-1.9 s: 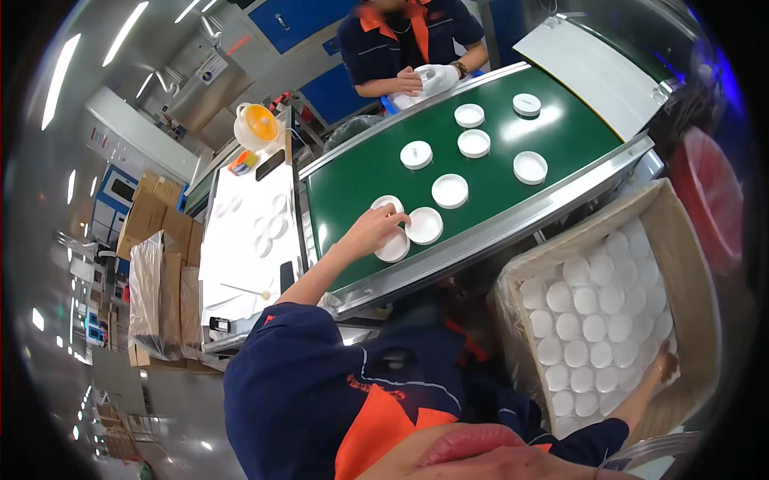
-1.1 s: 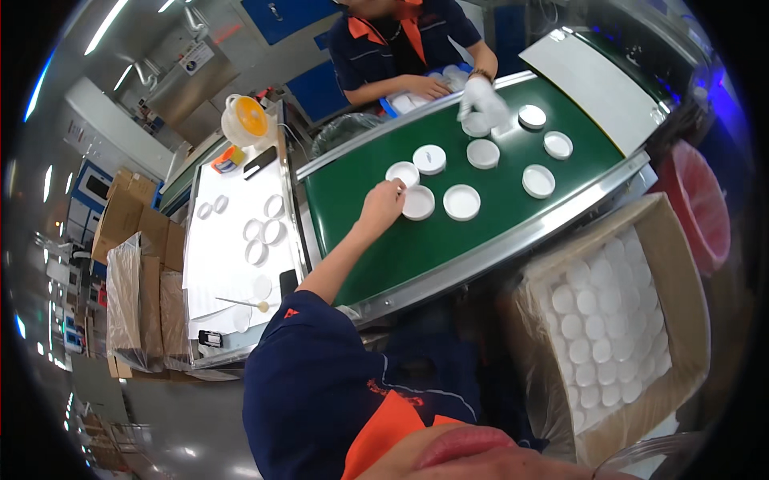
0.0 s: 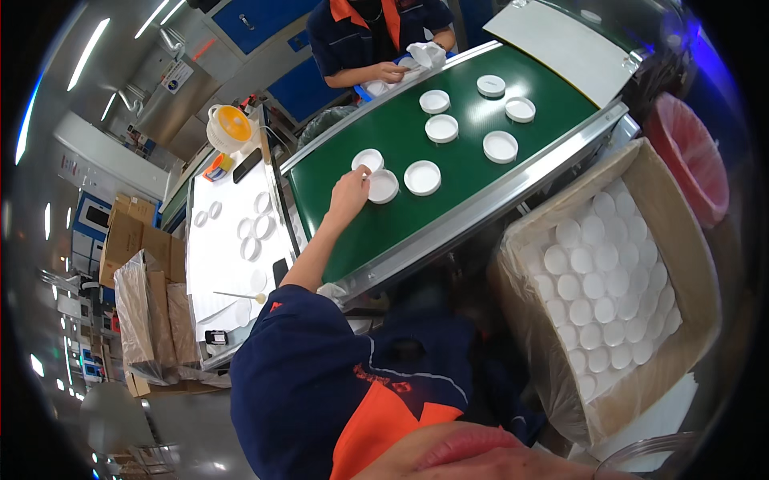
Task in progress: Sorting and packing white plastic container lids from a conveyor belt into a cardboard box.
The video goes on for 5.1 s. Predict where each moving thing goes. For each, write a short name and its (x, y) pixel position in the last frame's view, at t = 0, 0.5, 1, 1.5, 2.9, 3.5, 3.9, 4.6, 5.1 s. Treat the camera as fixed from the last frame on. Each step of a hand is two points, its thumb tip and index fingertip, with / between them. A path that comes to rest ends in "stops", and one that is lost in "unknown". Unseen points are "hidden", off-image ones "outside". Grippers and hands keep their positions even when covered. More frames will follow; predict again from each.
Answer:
bunch of four white lids: (370, 180) (378, 168) (375, 168) (378, 175) (387, 191) (475, 176) (502, 199) (515, 204) (518, 208)
white separator sheet: hidden outside outside outside (731, 290) (644, 308) (612, 309) (609, 298) (633, 295)
left hand: (371, 180)/(371, 174) (364, 175)/(363, 163) (361, 175)/(361, 166) (364, 181)/(362, 172) (370, 202)/(384, 196) (434, 171)/(462, 162) (462, 194)/(497, 181) (460, 184)/(497, 175) (468, 187)/(507, 178)
right hand: (658, 265)/(675, 261) outside outside outside unknown

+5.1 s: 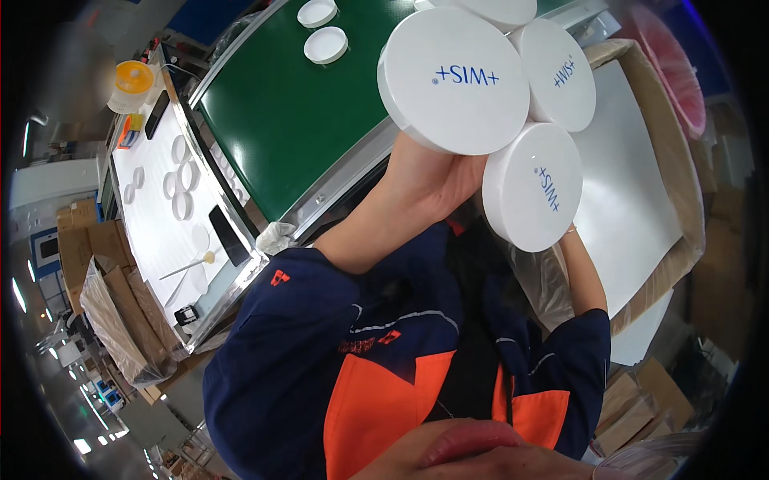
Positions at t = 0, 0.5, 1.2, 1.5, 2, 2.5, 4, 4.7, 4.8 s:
bunch of four white lids: (507, 108) (538, 102) (524, 155) (515, 159) (528, 154) stops
white separator sheet: (613, 198) (607, 203) (574, 192) (583, 190) (576, 178) (601, 185) stops
bunch of three white lids: hidden hidden outside outside outside outside (425, 3) (614, 181) (613, 183)
bunch of four white lids: hidden hidden (335, 36) (335, 36) (335, 36) (323, 57) (321, 8) outside outside
left hand: (432, 82)/(492, 66) (484, 61)/(538, 66) (531, 161)/(545, 160) (511, 170)/(526, 167) (382, 70)/(366, 33) (321, 78)/(322, 46) (334, 4)/outside outside outside
right hand: (514, 189)/(520, 157) (567, 203)/(593, 181) (571, 226)/(595, 211) (557, 167)/(571, 146) (575, 77)/(591, 72) (520, 49)/(516, 24) (444, 11)/(434, 1) (604, 199)/(589, 151) unknown

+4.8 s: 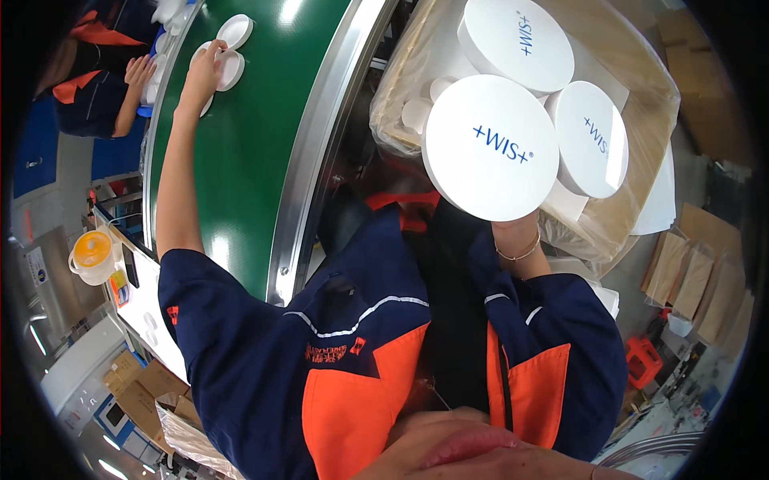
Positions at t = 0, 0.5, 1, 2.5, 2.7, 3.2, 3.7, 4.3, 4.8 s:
bunch of three white lids: (531, 107) (534, 118) (603, 147) (590, 157) (573, 169) (560, 177) stops
bunch of four white lids: (219, 62) (198, 88) (265, 235) (519, 154) (514, 148) (504, 145) (522, 142) stops
left hand: (218, 60)/(224, 44) (191, 99)/(189, 79) (292, 160)/(326, 116) (517, 155)/(528, 145) (508, 149)/(520, 140) (468, 133)/(476, 118) unknown

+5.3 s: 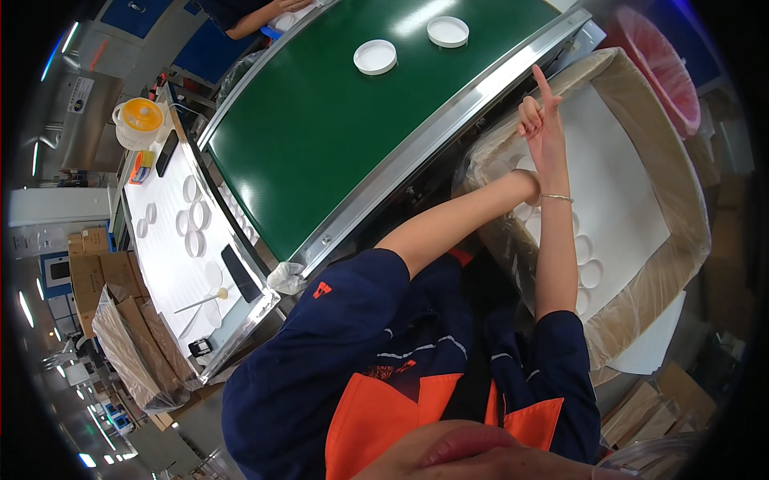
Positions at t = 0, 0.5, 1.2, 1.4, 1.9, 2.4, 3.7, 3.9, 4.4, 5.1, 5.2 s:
right hand: (563, 97)/(533, 71) (559, 95)/(527, 75) (601, 118)/(543, 77) (604, 132)/(540, 85) (619, 151)/(552, 98) (567, 107)/(496, 78) (506, 94)/(482, 107) (442, 109)/(460, 158) (414, 128)/(438, 176) (385, 115)/(419, 163) (388, 114)/(419, 159)

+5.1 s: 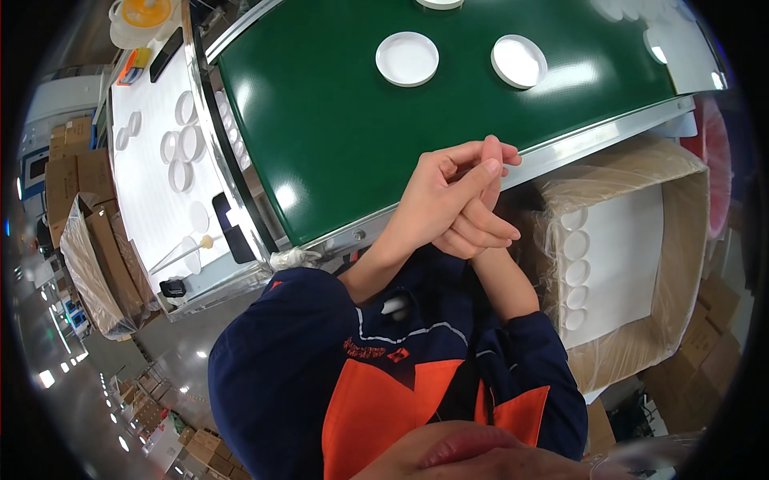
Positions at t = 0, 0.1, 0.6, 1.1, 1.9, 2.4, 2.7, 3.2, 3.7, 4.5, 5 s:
bunch of three white lids: (455, 41) (455, 41) (455, 41) (455, 41) (455, 41) (455, 41) (455, 41) (455, 41) (388, 57) (391, 76) (401, 79)
left hand: (492, 160)/(508, 158) (495, 159)/(508, 157) (509, 185)/(526, 183) (528, 223)/(544, 214) unknown
right hand: (492, 130)/(511, 214) (493, 128)/(514, 210) (522, 176)/(524, 254) (535, 208)/(527, 283) (535, 212)/(523, 282) (534, 214)/(524, 283) (535, 220)/(525, 290) (556, 199)/(531, 200) (622, 260)/(621, 259) unknown

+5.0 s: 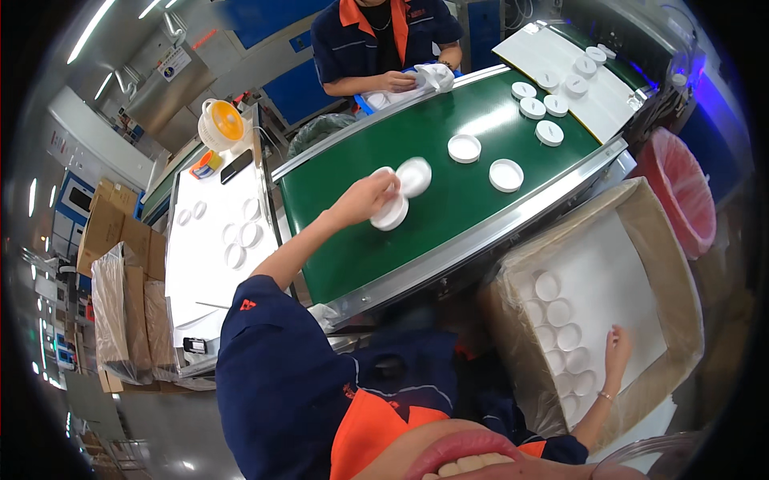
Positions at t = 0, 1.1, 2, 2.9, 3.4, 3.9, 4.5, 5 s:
bunch of three white lids: (395, 192) (582, 240) (570, 240) (584, 257) (571, 268) (571, 268) (571, 268) hidden
bunch of three white lids: hidden hidden (477, 163) (477, 163) (477, 163) (463, 167) (484, 152) (599, 270)
left hand: (398, 199)/(399, 193) (535, 220)/(563, 219) (537, 230)/(564, 225) (587, 256)/(589, 251) (567, 256)/(578, 235) (456, 174)/(466, 154) (483, 155)/(480, 151) (574, 253)/(599, 257)
right hand: (610, 332)/(613, 325) (607, 397)/(671, 292) (647, 345)/(649, 309) (580, 344)/(595, 325) (579, 348)/(591, 331) (575, 346)/(585, 331) (578, 345)/(589, 329) (566, 348)/(576, 331)

